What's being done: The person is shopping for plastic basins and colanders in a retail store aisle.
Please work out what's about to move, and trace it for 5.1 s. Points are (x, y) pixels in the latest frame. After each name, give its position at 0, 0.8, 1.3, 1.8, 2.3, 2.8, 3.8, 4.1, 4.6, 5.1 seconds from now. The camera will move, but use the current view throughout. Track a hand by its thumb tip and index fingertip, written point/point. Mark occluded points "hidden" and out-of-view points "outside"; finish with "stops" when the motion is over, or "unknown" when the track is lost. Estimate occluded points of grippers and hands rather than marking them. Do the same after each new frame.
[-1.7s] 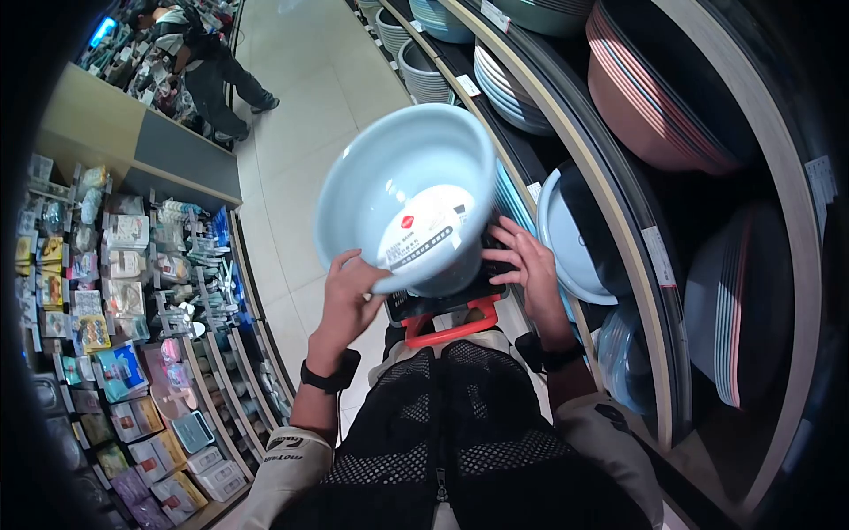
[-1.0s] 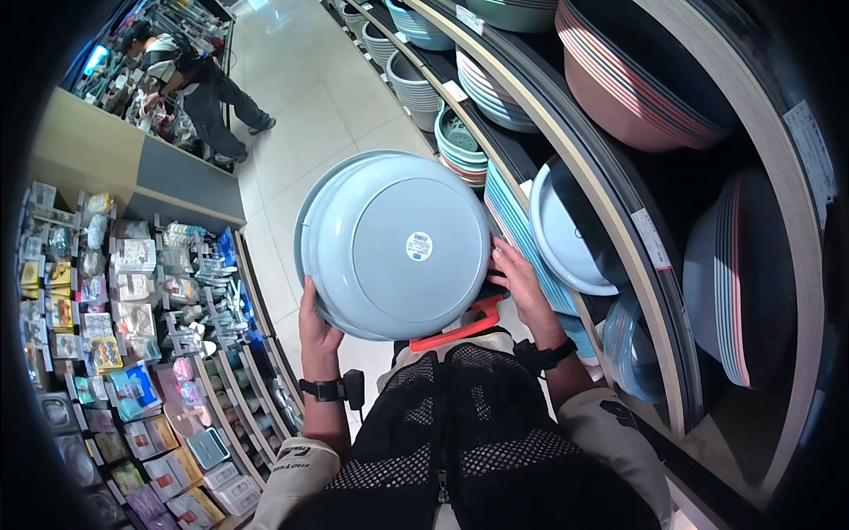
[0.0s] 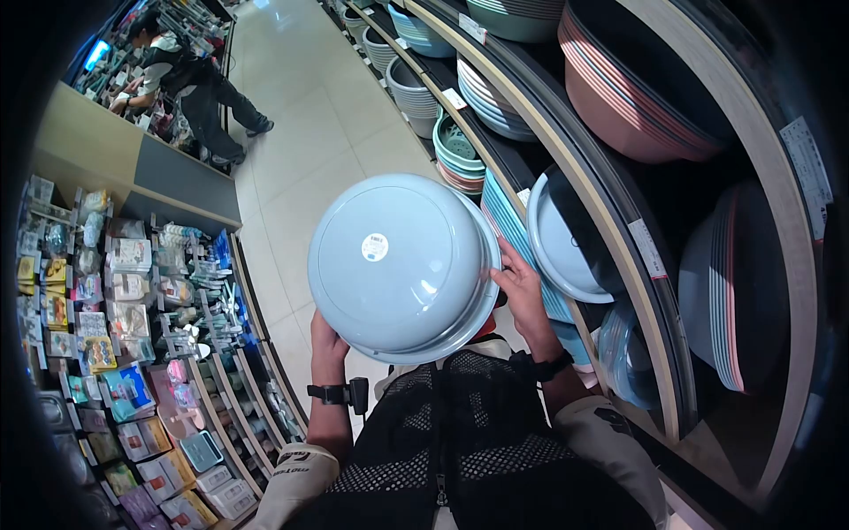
light blue basin with large white label: (403, 268) (408, 265) (414, 257) (410, 255) (375, 270) (434, 266) stops
left hand: (330, 295)/(344, 286) (331, 297)/(341, 288) (317, 296)/(347, 292) (347, 288)/(349, 299) (332, 299)/(327, 298) (395, 281)/(387, 280) (401, 292)/(404, 294) (415, 302)/(418, 300) (407, 289)/(409, 288) (390, 293)/(393, 293)
right hand: (493, 269)/(495, 243) (495, 279)/(496, 249) (497, 258)/(496, 237) (476, 217)/(482, 204) (497, 301)/(499, 292) (513, 340)/(517, 330) (589, 289)/(570, 294) (590, 291)/(570, 299) (592, 280)/(577, 288) (583, 284)/(570, 291)

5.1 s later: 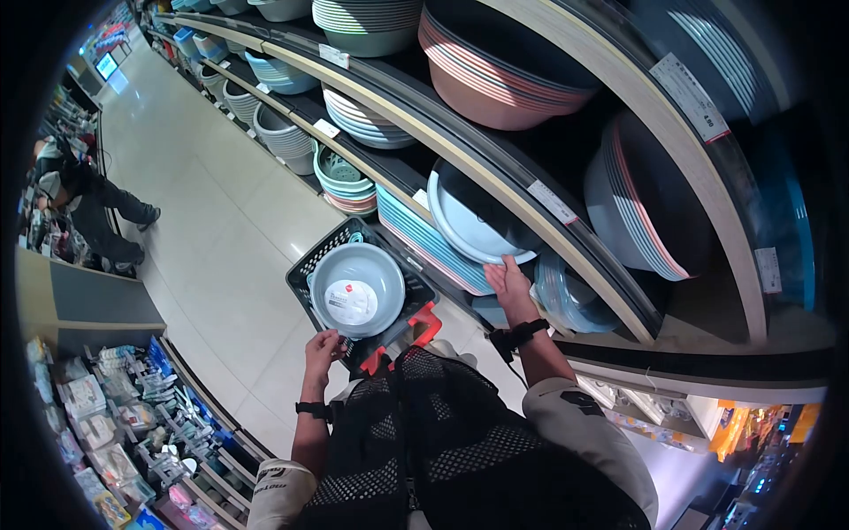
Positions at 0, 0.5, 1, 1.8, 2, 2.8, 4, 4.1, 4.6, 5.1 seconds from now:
light blue basin with flower print: (479, 216) (480, 216) (475, 223) (481, 215) (475, 208) (387, 267) (333, 294) stops
left hand: (335, 334)/(338, 333) (391, 294)/(394, 287) (444, 266)/(441, 260) (452, 253)/(448, 256) (452, 248)/(452, 246) (309, 280)/(326, 267) (269, 349)/(269, 340) (269, 348)/(270, 340) (259, 341)/(272, 338) (271, 344)/(275, 340)
right hand: (503, 253)/(494, 264) (501, 257)/(492, 267) (485, 268)/(476, 278) (506, 248)/(496, 252) (510, 250)/(498, 253) (459, 323)/(452, 321) (415, 301)/(412, 289) (415, 299)/(413, 286) (417, 297)/(410, 291) (419, 311)/(411, 291)

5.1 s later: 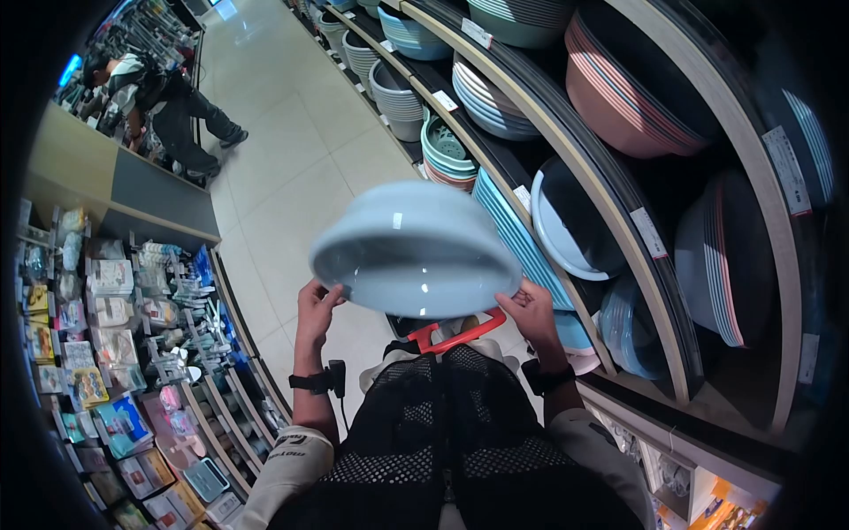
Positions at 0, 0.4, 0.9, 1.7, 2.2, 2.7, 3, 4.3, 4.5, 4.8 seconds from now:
light blue basin with flower print: (415, 250) (423, 275) (424, 278) (428, 273) (423, 272) (417, 274) (419, 276) (426, 283) stops
left hand: (338, 282)/(344, 279) (346, 284)/(345, 266) (345, 268)/(335, 245) (330, 274)/(338, 250) (331, 275)/(341, 254) (323, 266)/(336, 259) (322, 266)/(330, 251) (316, 273)/(324, 257) stops
right hand: (499, 296)/(497, 274) (516, 274)/(513, 253) (520, 278)/(510, 262) (521, 283)/(518, 255) (520, 285)/(523, 251) (521, 291)/(523, 257) (519, 289)/(519, 261) (515, 278)/(510, 263) (519, 275)/(514, 259) (523, 274)/(518, 253)

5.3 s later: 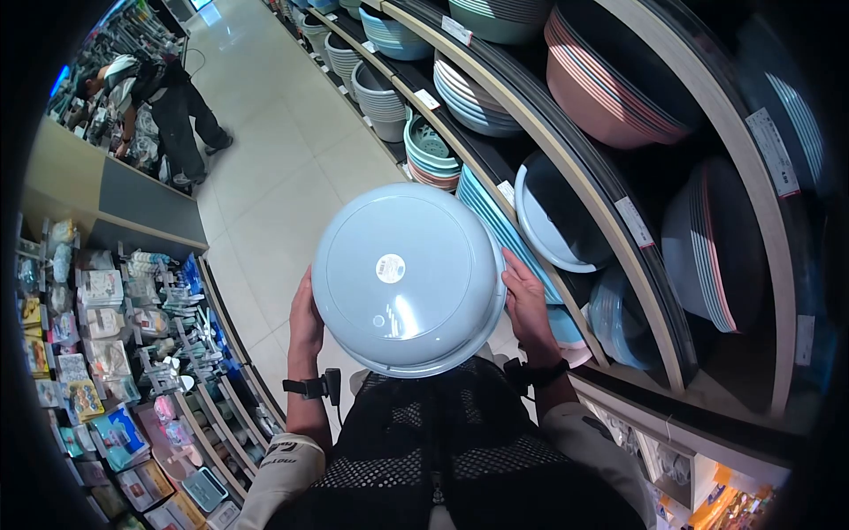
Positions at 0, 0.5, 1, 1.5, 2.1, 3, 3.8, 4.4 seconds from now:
light blue basin with flower print: (409, 280) (406, 275) (411, 257) (403, 269) (402, 253) (410, 253) (404, 246) (398, 237)
black shopping basket cart with red handle: hidden (435, 342) (435, 342) (435, 342) (411, 262) (408, 250) (405, 250) (397, 242)
left hand: (308, 280)/(325, 266) (304, 280)/(328, 275) (328, 288)/(338, 308) (339, 292)/(338, 295) (367, 282)/(368, 292) (376, 275)/(376, 280) (388, 281)/(384, 283) (447, 327)/(441, 320)
right hand: (505, 273)/(503, 250) (501, 270)/(491, 261) (495, 259)/(497, 253) (473, 274)/(483, 258) (463, 306)/(476, 293) (471, 307)/(473, 299) (471, 307)/(473, 301) (466, 292)/(466, 295)

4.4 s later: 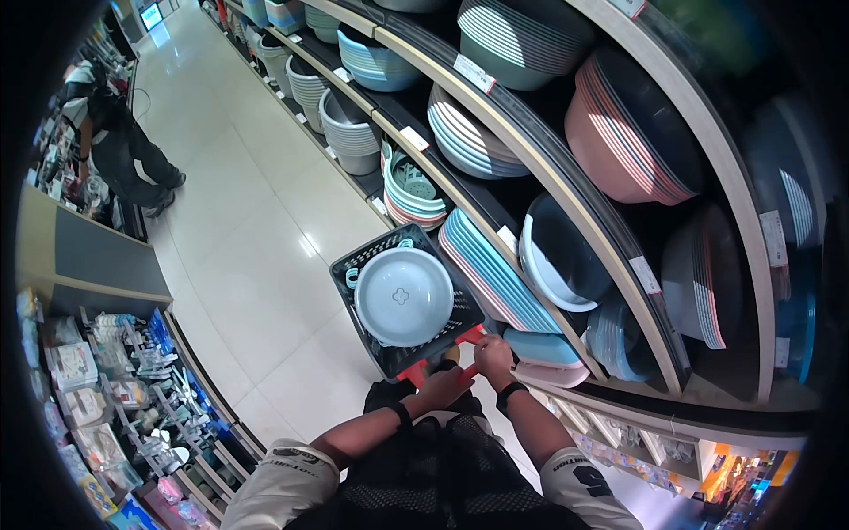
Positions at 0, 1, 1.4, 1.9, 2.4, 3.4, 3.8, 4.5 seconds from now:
light blue basin with flower print: (403, 295) (403, 296) (406, 289) (412, 282) (400, 272) (391, 268) (382, 261) (353, 238)
black shopping basket cart with red handle: (406, 302) (409, 303) (419, 295) (428, 285) (418, 276) (412, 271) (401, 264) (360, 236)
left hand: (473, 382)/(462, 375) (474, 368)/(457, 372) (471, 354)/(454, 356) (476, 357)/(460, 349) (448, 334)/(437, 335) (436, 328)/(424, 327) (429, 320)/(419, 321) (399, 295)/(392, 292)
right hand: (481, 343)/(481, 346) (464, 335)/(471, 340) (464, 341)/(464, 335) (473, 345)/(471, 340) (458, 326)/(456, 321) (448, 319)/(445, 313) (440, 312)/(438, 307) (406, 290)/(407, 280)

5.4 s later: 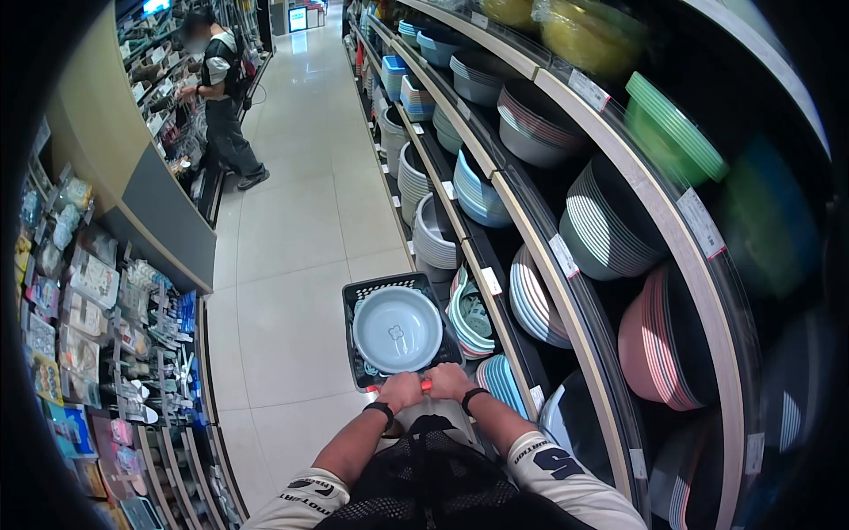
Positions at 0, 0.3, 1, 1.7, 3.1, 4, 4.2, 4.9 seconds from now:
light blue basin with flower print: (397, 329) (397, 327) (397, 326) (405, 309) (397, 276) (374, 249) (371, 247) (371, 234)
black shopping basket cart with red handle: (401, 333) (400, 331) (401, 330) (406, 311) (395, 277) (376, 251) (374, 250) (374, 237)
left hand: (418, 393)/(413, 389) (417, 391)/(413, 388) (417, 389)/(413, 386) (415, 374)/(408, 371) (405, 334)/(398, 334) (401, 303)/(394, 306) (399, 297)/(395, 302) (394, 286)/(391, 288)
right hand: (428, 389)/(432, 384) (427, 388)/(432, 382) (427, 385)/(432, 379) (428, 368)/(428, 365) (417, 330)/(418, 327) (407, 301)/(412, 300) (407, 299)/(411, 298) (405, 286)/(409, 284)

